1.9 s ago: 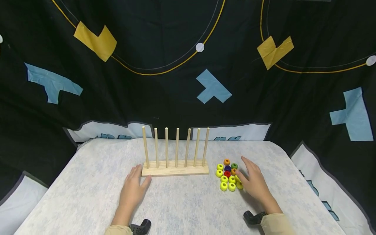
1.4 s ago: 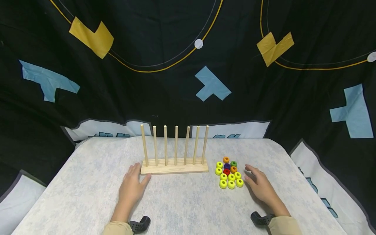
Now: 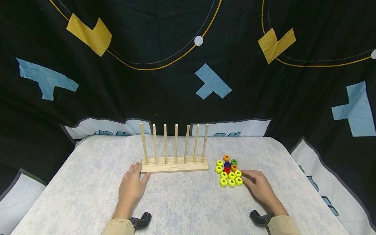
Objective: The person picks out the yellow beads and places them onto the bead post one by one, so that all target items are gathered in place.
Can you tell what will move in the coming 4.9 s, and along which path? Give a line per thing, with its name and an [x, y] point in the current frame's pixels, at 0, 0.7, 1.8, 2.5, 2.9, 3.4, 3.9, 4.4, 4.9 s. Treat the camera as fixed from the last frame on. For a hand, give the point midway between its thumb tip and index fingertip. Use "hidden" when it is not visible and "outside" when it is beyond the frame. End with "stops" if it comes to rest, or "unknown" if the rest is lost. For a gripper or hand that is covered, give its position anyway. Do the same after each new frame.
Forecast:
yellow bead: [238, 174] [238, 173] [240, 174] [239, 170] [229, 169] [211, 167] [190, 168] [173, 161] [164, 145]
right hand: [235, 173] [233, 173] [234, 172] [234, 168] [224, 167] [206, 167] [185, 166] [168, 160] [159, 144]

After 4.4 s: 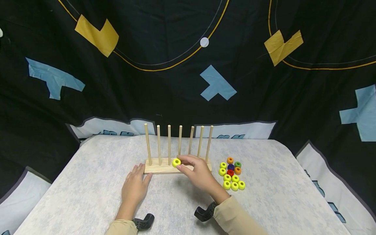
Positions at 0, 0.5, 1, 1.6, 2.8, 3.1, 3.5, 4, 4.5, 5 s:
yellow bead: [176, 163] [168, 145] [167, 125] [159, 118] [146, 125] [147, 127] [147, 128] [150, 164] stops
right hand: [172, 161] [163, 145] [163, 124] [154, 117] [141, 125] [142, 127] [142, 128] [144, 125] [148, 127] [154, 142]

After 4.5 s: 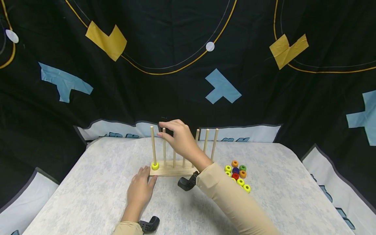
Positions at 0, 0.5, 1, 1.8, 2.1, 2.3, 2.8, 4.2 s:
right hand: [154, 129] [160, 144] [169, 161] [203, 172] [213, 168] [219, 165] [223, 162] [219, 166]

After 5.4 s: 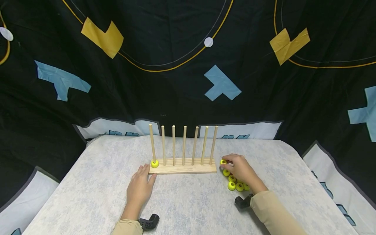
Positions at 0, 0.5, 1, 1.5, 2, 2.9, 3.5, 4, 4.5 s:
yellow bead: [223, 162] [216, 165] [205, 169] [195, 169] [181, 165] [173, 138] [171, 123] [166, 119] [155, 120]
right hand: [216, 162] [209, 165] [198, 169] [187, 169] [174, 165] [168, 138] [166, 123] [160, 119] [149, 120]

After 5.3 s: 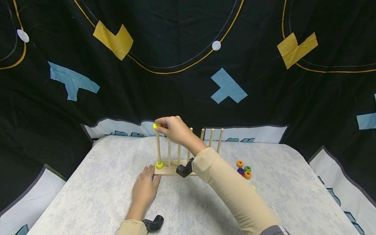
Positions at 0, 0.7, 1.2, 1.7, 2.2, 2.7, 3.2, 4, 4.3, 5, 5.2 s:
yellow bead: [157, 126] [160, 161] stops
right hand: [151, 127] [151, 127] [156, 130] [160, 147] [166, 168] [183, 177] [204, 171] [219, 171] [223, 171] [225, 173] [225, 173]

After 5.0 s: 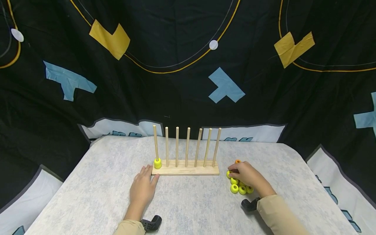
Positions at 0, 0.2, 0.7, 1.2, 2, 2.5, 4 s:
yellow bead: [229, 174] [228, 173] [228, 172] [227, 172] [219, 172] [206, 169] [184, 137]
right hand: [223, 173] [223, 173] [223, 175] [220, 170] [212, 170] [199, 169] [178, 136]

